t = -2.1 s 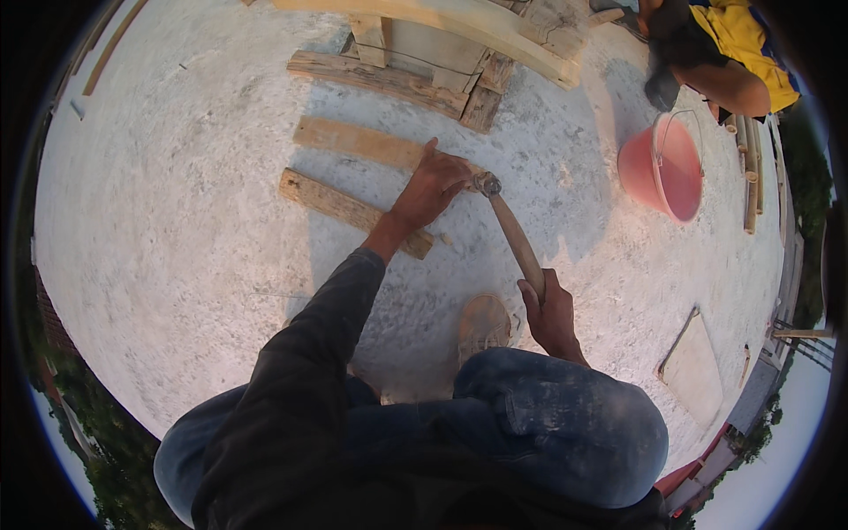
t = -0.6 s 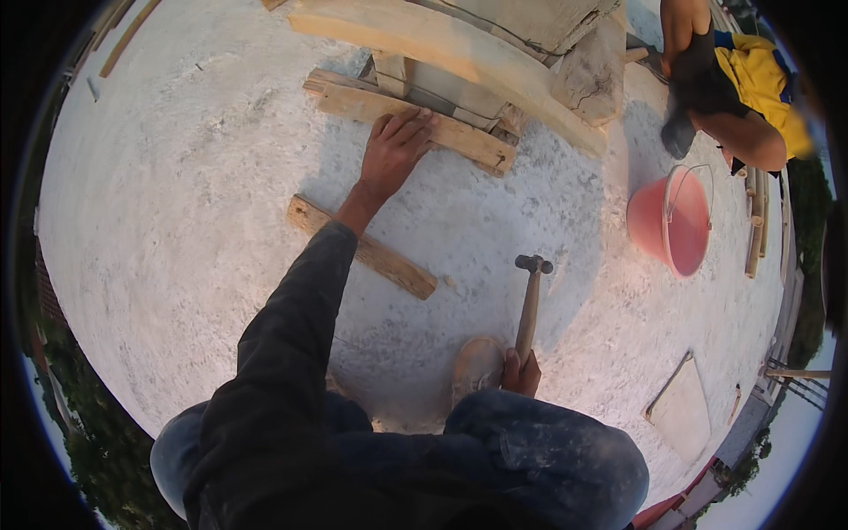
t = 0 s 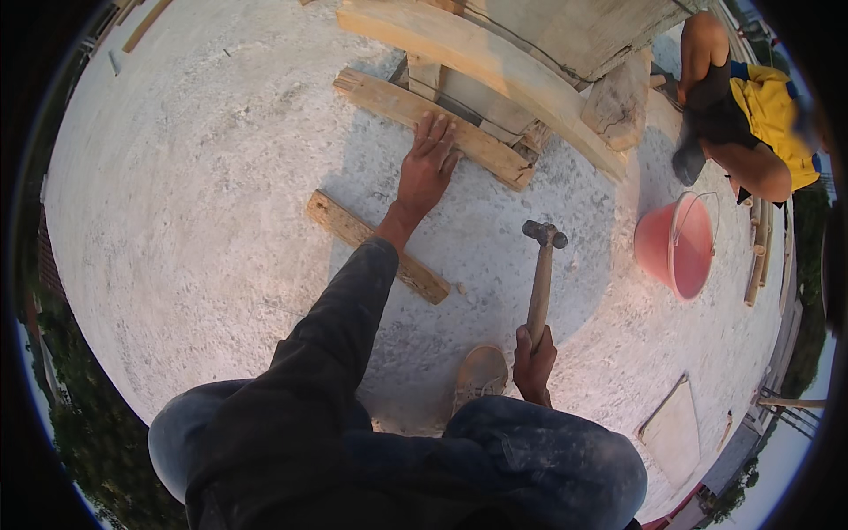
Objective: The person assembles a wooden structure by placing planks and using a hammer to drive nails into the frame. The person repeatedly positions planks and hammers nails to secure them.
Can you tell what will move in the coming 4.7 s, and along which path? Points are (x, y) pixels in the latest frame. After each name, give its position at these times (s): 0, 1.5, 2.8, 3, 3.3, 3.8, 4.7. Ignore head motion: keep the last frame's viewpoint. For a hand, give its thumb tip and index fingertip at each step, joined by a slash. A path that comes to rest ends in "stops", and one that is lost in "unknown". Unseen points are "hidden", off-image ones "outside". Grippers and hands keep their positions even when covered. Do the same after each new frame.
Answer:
ball-peen hammer with wooden handle: (542, 281) (571, 257) (523, 220) (560, 244) (658, 288) (722, 361) (572, 246)
left hand: (460, 154)/(456, 126) (457, 150)/(438, 112) (426, 105)/(384, 118) (427, 106)/(386, 119) (430, 108)/(387, 121) (427, 106)/(389, 117) (446, 104)/(382, 114)
right hand: (519, 329)/(523, 332) (548, 306)/(561, 300) (547, 265)/(558, 250) (554, 285)/(568, 270) (588, 288)/(598, 277) (634, 316)/(632, 298) (555, 231)/(571, 214)

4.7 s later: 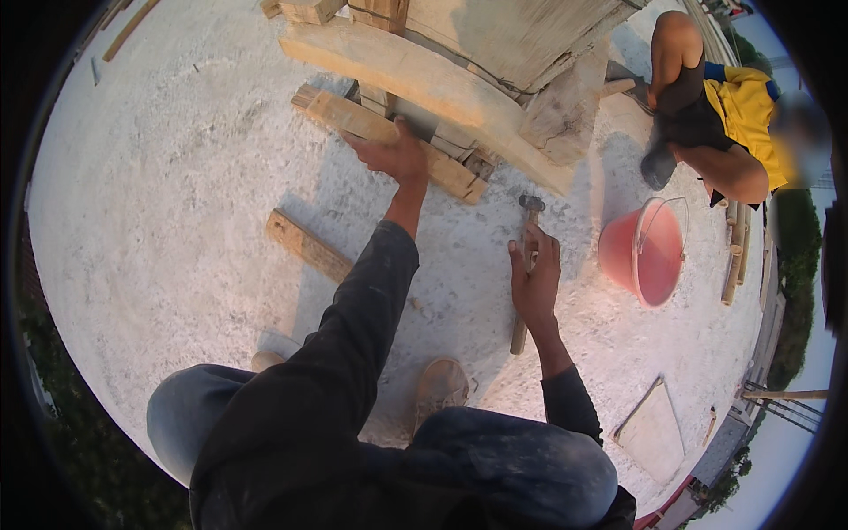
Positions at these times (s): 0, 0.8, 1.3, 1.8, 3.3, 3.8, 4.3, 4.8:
ball-peen hammer with wooden handle: (527, 258) (518, 283) (522, 272) (527, 291) (495, 290) (590, 320) (502, 292) (485, 294)
smooth light wooden plank: (398, 143) (399, 142) (397, 144) (394, 174) (397, 174) (389, 189) stops
left hand: (402, 118)/(338, 130) (402, 120)/(343, 135) (402, 125)/(340, 132) (405, 156)/(341, 154) (409, 159)/(344, 154) (399, 172)/(340, 160) (405, 171)/(389, 141) (407, 173)/(394, 143)
right hand: (510, 244)/(528, 226) (482, 203)/(486, 179) (510, 296)/(520, 281) (506, 321)/(512, 315) (488, 324)/(498, 329) (527, 346)/(539, 336) (504, 332)/(521, 324) (499, 326)/(517, 322)

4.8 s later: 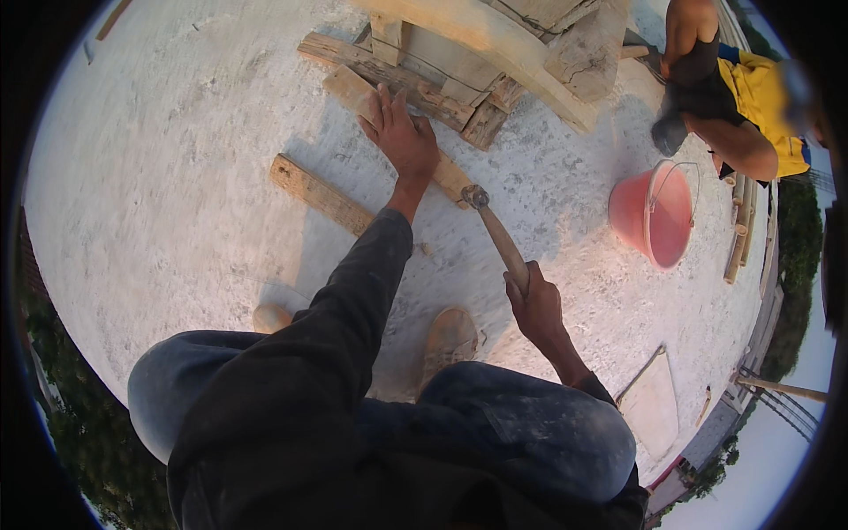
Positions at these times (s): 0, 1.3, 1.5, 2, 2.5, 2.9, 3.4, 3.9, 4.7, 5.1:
ball-peen hammer with wooden handle: (500, 238) (514, 295) (502, 297) (571, 230) (546, 191) (518, 182) (506, 183) (500, 186) (703, 321) (569, 222)
smooth light wooden plank: (404, 135) (407, 87) stops
left hand: (417, 118)/(405, 89) (405, 63)/(353, 83) (410, 64)/(357, 80) (404, 70)/(362, 82) stops
right hand: (511, 274)/(529, 271) (489, 328)/(492, 337) (480, 331)/(483, 337) (531, 280)/(545, 261) (524, 245)/(539, 241) (517, 227)/(530, 227) (509, 220)/(527, 220) (507, 223)/(521, 224) (583, 263)/(592, 244) (540, 236)/(552, 239)

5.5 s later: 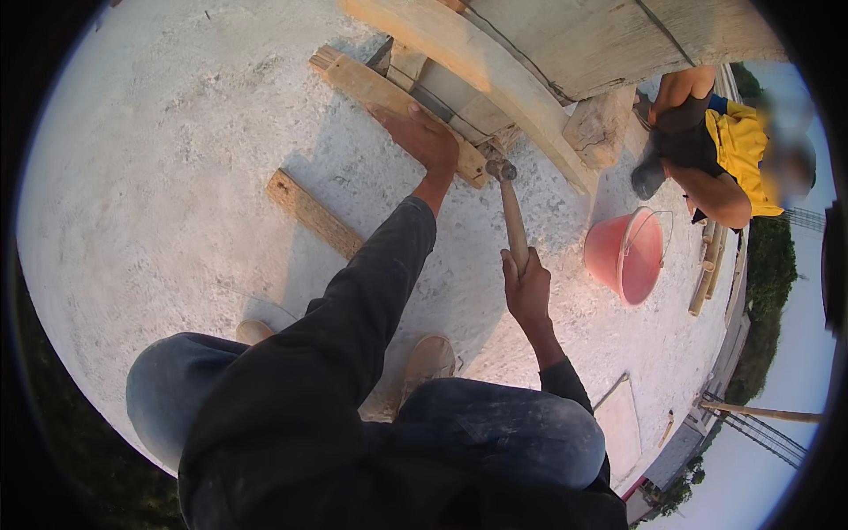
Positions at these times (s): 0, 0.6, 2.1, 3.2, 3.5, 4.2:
ball-peen hammer with wooden handle: (513, 220) (504, 289) (458, 280) (463, 291) stops
smooth light wooden plank: (411, 117) (412, 113) (387, 113) (394, 131) (397, 137) (414, 115)
small metal nail: hidden hidden hidden hidden (662, 276) (517, 248)
left hand: (413, 102)/(371, 107) (400, 104)/(368, 101) (335, 43)/(324, 42) (322, 76)/(299, 62) (346, 58)/(320, 49) (507, 256)/(510, 254)
right hand: (504, 250)/(516, 259) (497, 318)/(509, 321) (457, 301)/(469, 284) (604, 250)/(610, 236) (648, 281)/(645, 279) (510, 264)/(510, 269)

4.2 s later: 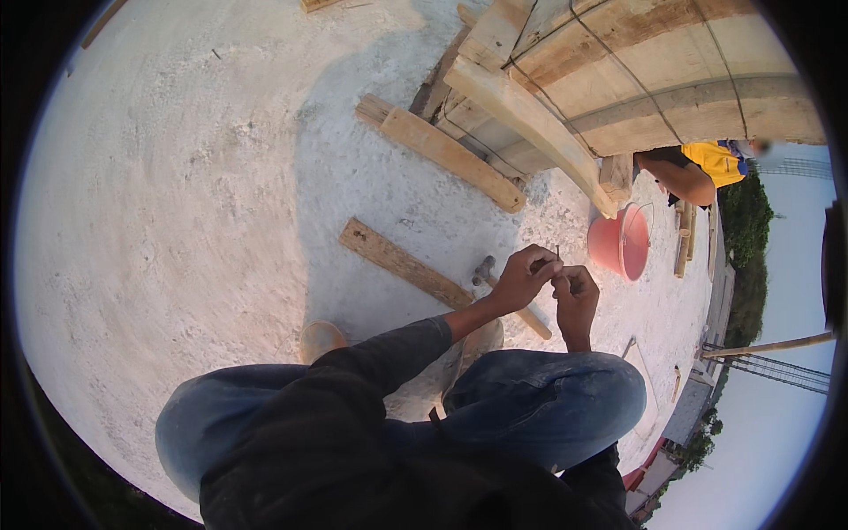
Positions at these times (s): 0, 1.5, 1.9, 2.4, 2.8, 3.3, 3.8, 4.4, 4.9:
ball-peen hammer with wooden handle: (514, 302) (491, 229) (480, 182) (524, 202) (527, 191) (487, 170) (506, 173) (607, 203) (446, 287)
small metal nail: (558, 257) (422, 144) (428, 135) hidden hidden hidden hidden hidden hidden
left hand: (554, 264)/(553, 262) (422, 142)/(422, 135) (426, 140)/(425, 132) (366, 105)/(347, 99) (368, 83)/(382, 87) stops
right hand: (555, 270)/(553, 274) (500, 285)/(509, 271) (489, 225)/(501, 215) (508, 249)/(513, 243) (512, 240)/(520, 225) (492, 224)/(504, 218) (498, 223)/(506, 225) (534, 228)/(533, 229) (494, 280)/(500, 259)

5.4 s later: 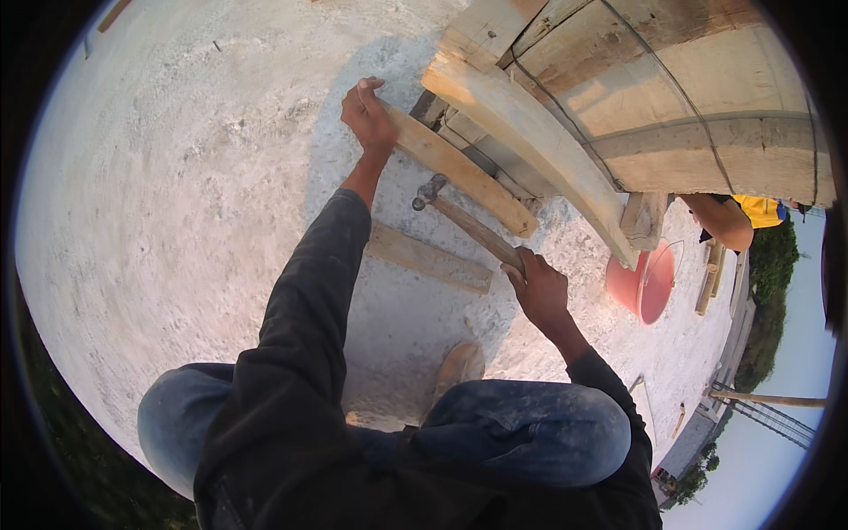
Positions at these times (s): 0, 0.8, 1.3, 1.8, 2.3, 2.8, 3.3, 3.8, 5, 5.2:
ball-peen hammer with wooden handle: (474, 228) (493, 203) (489, 205) (510, 198) (495, 207) (473, 208) (488, 191) (471, 196) (473, 201) (628, 261)
right hand: (498, 275)/(511, 258) (501, 256)/(502, 269) (497, 261)/(498, 276) (510, 261)/(507, 268) (503, 258)/(502, 275) (484, 255)/(491, 268) (495, 245)/(496, 266) (484, 237)/(489, 245) (482, 246)/(489, 266) (552, 292)/(521, 273)

